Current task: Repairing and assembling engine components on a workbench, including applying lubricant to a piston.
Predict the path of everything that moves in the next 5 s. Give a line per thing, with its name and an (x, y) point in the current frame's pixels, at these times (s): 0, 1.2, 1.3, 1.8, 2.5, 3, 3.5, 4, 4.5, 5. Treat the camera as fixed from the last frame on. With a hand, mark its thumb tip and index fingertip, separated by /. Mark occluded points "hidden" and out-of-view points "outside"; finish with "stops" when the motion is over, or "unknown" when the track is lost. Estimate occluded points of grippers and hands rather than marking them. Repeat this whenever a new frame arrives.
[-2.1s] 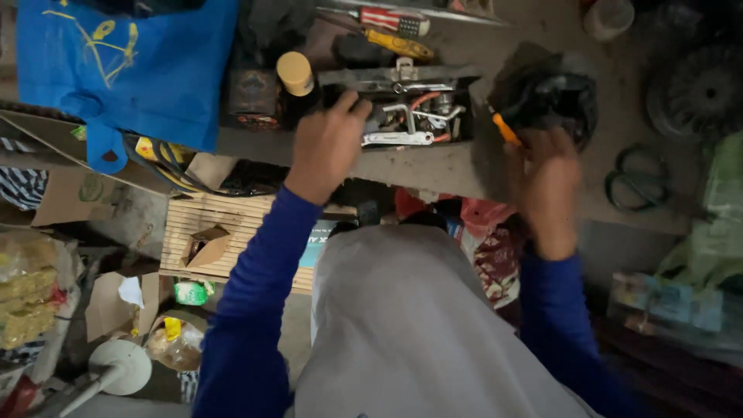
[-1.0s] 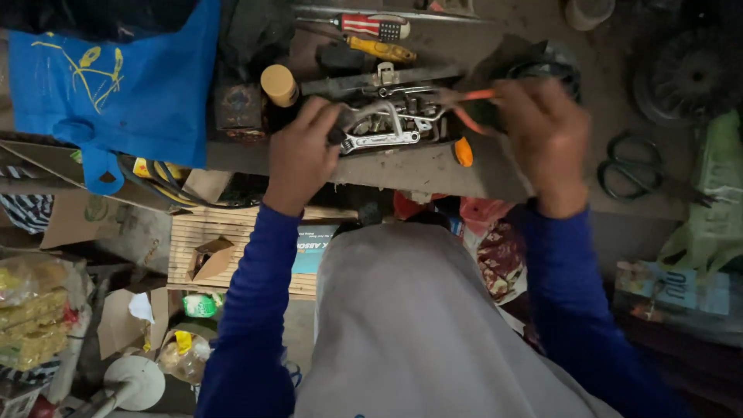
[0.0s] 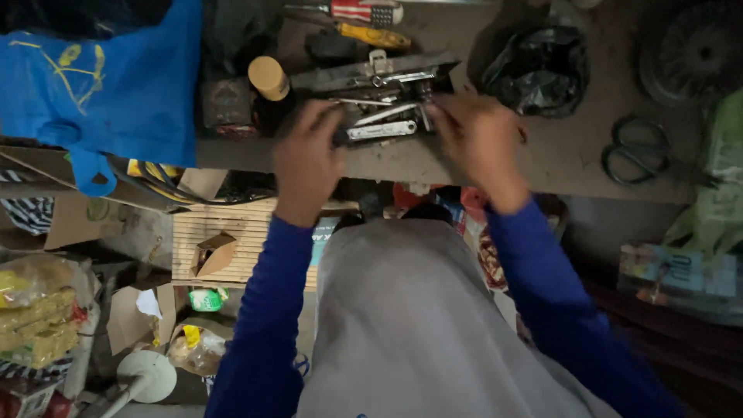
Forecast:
black metal toolbox: (377, 107) (376, 94) (380, 95) (372, 96) (370, 92) (373, 92) (368, 100) (368, 100) (368, 100) (377, 98)
dark gray rectangular bar: hidden (348, 76) (353, 72) (291, 117) (337, 94) (329, 62) (314, 106) (349, 122) (351, 130) (303, 110)
left hand: (345, 151)/(345, 115) (360, 84)/(338, 87) (363, 85)/(340, 92) (325, 103)/(310, 99) (342, 107)/(334, 77) (351, 82)/(331, 97) (337, 115)/(330, 102) (345, 135)/(346, 109) (345, 142)/(354, 119) (329, 105)/(310, 75)
right hand: (432, 111)/(438, 104) (423, 74)/(433, 74) (423, 73)/(445, 81) (411, 73)/(441, 80) (418, 74)/(432, 74) (428, 60)/(430, 76) (434, 101)/(428, 100) (423, 110)/(425, 99) (451, 119)/(456, 107) (441, 78)/(450, 15)

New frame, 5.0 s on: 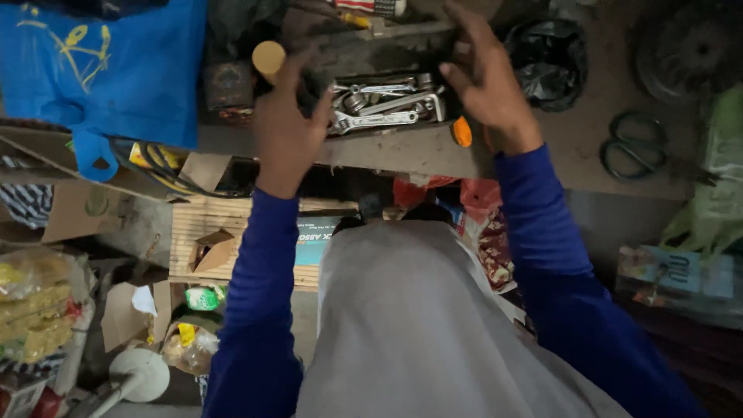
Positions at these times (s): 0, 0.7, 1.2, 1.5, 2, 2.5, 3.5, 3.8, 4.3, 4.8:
black metal toolbox: (381, 84) (379, 107) (377, 114) (365, 117) (361, 109) (363, 112) (367, 118) (381, 115) stops
dark gray rectangular bar: (309, 95) (318, 160) (329, 171) (320, 173) (326, 160) (324, 155) (325, 167) (317, 174) (380, 160) (447, 139)
black plastic bag: (543, 65) (543, 65) (543, 65) (543, 65) (543, 65) (543, 65) (543, 65) (543, 65) (577, 76) (615, 79)
left hand: (333, 91)/(315, 61) (330, 165)/(322, 113) (314, 182)/(329, 138) (313, 177)/(317, 135) (310, 169)/(314, 132) (308, 163)/(310, 115) (340, 173)/(322, 128) (333, 159)/(319, 140) (405, 167)/(399, 142) (421, 123)/(465, 113)
right hand: (444, 65)/(452, 1) (443, 140)/(447, 96) (446, 147)/(447, 130) (430, 145)/(429, 120) (422, 138)/(434, 97) (410, 156)/(433, 87) (407, 159)/(428, 90) (481, 134)/(494, 110) (580, 119)/(580, 85) (505, 140)/(524, 116)

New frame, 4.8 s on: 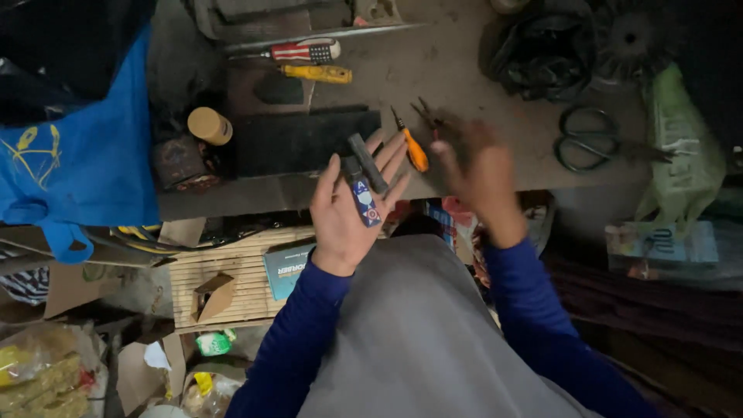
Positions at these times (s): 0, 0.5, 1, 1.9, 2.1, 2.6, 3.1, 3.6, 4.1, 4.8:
small orange screwdriver: (412, 147) (412, 147) (412, 147) (407, 147) (404, 142) (423, 149) (444, 156) (467, 164) (499, 258) (534, 371)
orange-handled pliers: (430, 121) (430, 121) (430, 121) (458, 149) (464, 155) (459, 158) (471, 174) (486, 195) (533, 295) (564, 406)
dark gray rectangular bar: (368, 163) (376, 158) (455, 136) (417, 119) (418, 122) (432, 118) (447, 114) (522, 154) (572, 267) (586, 405)
blue patterned lighter: (363, 197) (375, 197) (354, 201) (346, 208) (351, 213) (382, 204) (396, 200) (427, 189) (499, 256) (568, 379)
left hand: (336, 154)/(384, 133) (352, 155)/(387, 131) (347, 169)/(360, 148) (346, 181)/(357, 177) (354, 184)/(363, 183) (393, 175)/(401, 175) (410, 169)/(416, 170) (446, 191)/(447, 186) (513, 260)/(510, 253) (581, 399)/(569, 386)
right hand: (436, 147)/(450, 122) (385, 184)/(392, 164) (484, 131)/(473, 129) (398, 153)/(419, 112) (399, 148)/(419, 115) (409, 145)/(419, 134) (433, 127)/(455, 100) (510, 147)/(497, 147) (567, 256)/(567, 241) (583, 393)/(579, 389)

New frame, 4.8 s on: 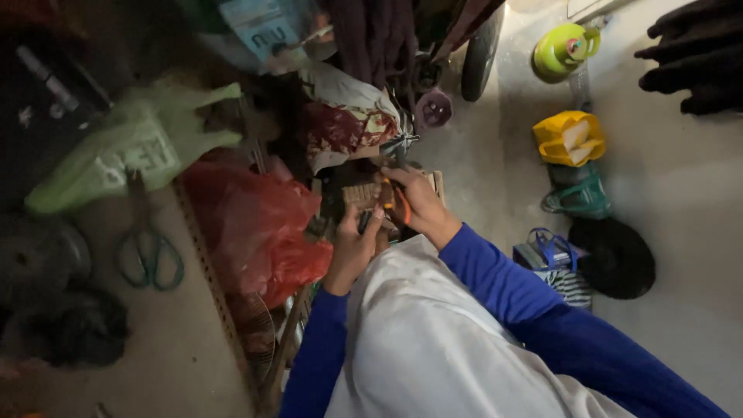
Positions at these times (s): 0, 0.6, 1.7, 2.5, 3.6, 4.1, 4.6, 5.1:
dark gray rectangular bar: (401, 160) (421, 182) hidden hidden hidden hidden hidden hidden
left hand: (380, 209)/(377, 203) (372, 219)/(378, 222) (361, 204)/(350, 207) (341, 196)/(357, 187) (391, 180)/(391, 176) (397, 170)/(398, 167) (354, 127)/(356, 120) (189, 190)/(215, 204)
right hand: (387, 168)/(384, 172) (409, 182)/(407, 191) (378, 179)/(376, 172) (382, 198)/(380, 208) (428, 131)/(426, 130) (422, 165)/(418, 169) (382, 100)/(374, 103) (190, 133)/(207, 136)

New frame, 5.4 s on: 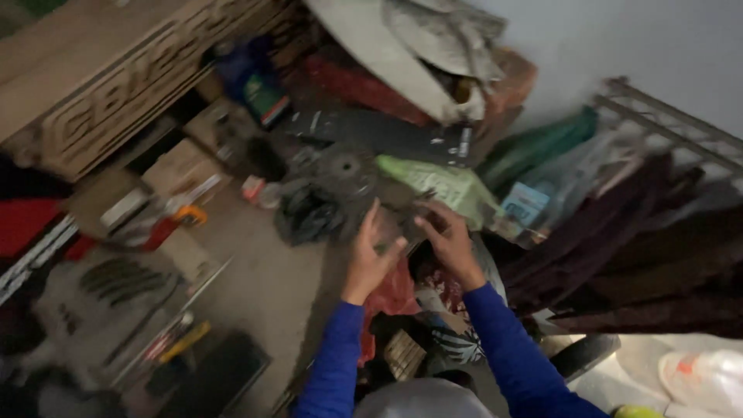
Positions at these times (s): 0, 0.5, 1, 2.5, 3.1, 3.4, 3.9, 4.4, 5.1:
black plastic bag: (309, 214) (309, 214) (309, 214) (302, 248) (280, 253) (277, 252) (278, 255) (266, 257) (224, 247)
clear plastic parts package: hidden (304, 148) (304, 148) (304, 148) (306, 153) (318, 173) (311, 182) (253, 193) (234, 219)
left hand: (399, 242)/(369, 202) (325, 242)/(309, 219) (310, 246)/(304, 227) (286, 274)/(251, 270) (285, 272)/(255, 268) (281, 271)/(255, 266) (282, 274)/(256, 271) (285, 272)/(255, 268) (262, 273)/(246, 266)
right hand: (422, 215)/(420, 215) (366, 170)/(368, 169) (396, 137)/(397, 128) (319, 220)/(305, 203) (323, 156)/(320, 145) (319, 168)/(306, 152) (324, 191)/(306, 178) (257, 175)/(244, 171) (254, 203)/(240, 199)

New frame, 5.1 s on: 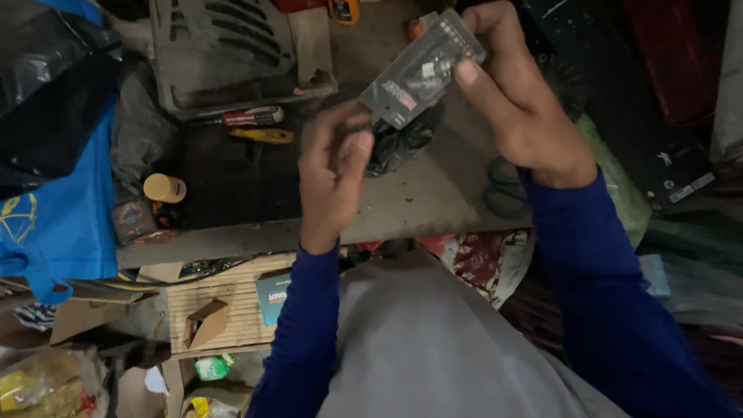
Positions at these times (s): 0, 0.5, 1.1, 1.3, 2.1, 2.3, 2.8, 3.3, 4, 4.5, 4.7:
black plastic bag: (401, 139) (401, 139) (401, 139) (401, 139) (401, 139) (383, 146) (378, 144) (378, 137) (376, 135) (385, 142) (387, 142)
clear plastic parts package: (423, 70) (430, 114) (423, 113) (421, 114) (432, 88) (405, 107) (382, 136) (376, 129) stops
small red and white box: (421, 26) (421, 26) (421, 26) (421, 26) (421, 26) (421, 26) (421, 26) (421, 26) (395, 17) (449, 36) (446, 59)
left hand: (366, 135)/(355, 106) (387, 142)/(387, 128) (382, 148)/(382, 128) (383, 156)/(385, 135) (345, 126)/(333, 101) (367, 140)/(336, 107) (354, 130)/(357, 122) (354, 145)/(338, 118) (347, 154)/(327, 119) (354, 150)/(337, 114) (358, 152)/(337, 117)
right hand: (461, 75)/(452, 49) (481, 120)/(476, 96) (485, 116)/(475, 86) (480, 117)/(473, 36) (472, 82)/(456, 64) (431, 107)/(426, 75) (416, 152)/(410, 133) (410, 93)/(420, 93) (385, 27)/outside (483, 8)/(416, 14) (475, 27)/(407, 38)

